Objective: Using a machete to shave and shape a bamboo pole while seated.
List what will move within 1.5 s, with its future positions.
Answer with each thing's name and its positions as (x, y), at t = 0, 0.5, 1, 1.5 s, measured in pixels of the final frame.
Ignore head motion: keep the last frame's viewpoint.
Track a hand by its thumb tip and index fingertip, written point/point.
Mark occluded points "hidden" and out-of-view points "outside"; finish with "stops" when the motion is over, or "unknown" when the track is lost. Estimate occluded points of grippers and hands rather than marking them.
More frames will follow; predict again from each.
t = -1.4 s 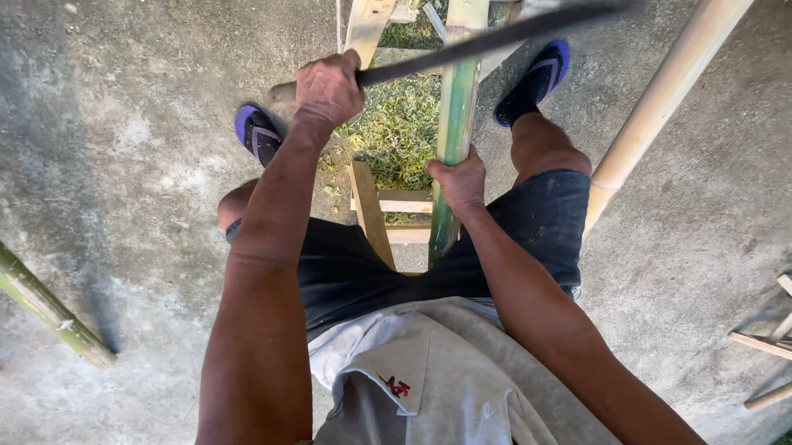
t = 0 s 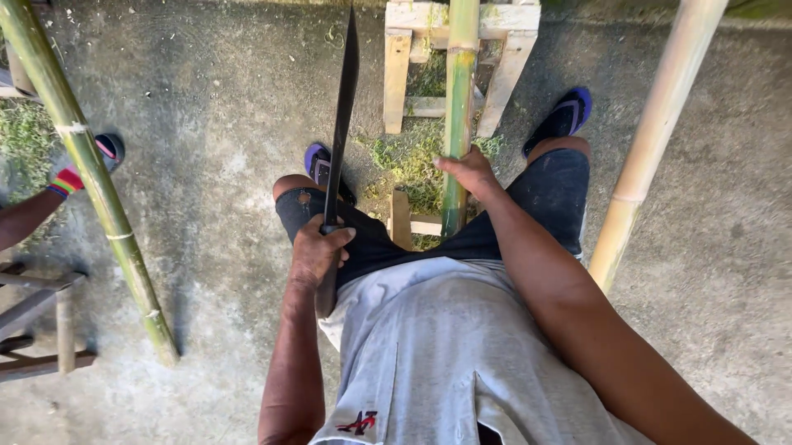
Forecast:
long dark machete: (339, 155) (341, 179) (351, 188) (363, 165)
left hand: (351, 231)/(341, 225) (355, 236)/(349, 232) (362, 237)/(355, 235) (375, 210)/(371, 210)
right hand: (437, 162)/(456, 153) (444, 182)/(470, 162) (507, 172)/(517, 152) (592, 252)/(592, 240)

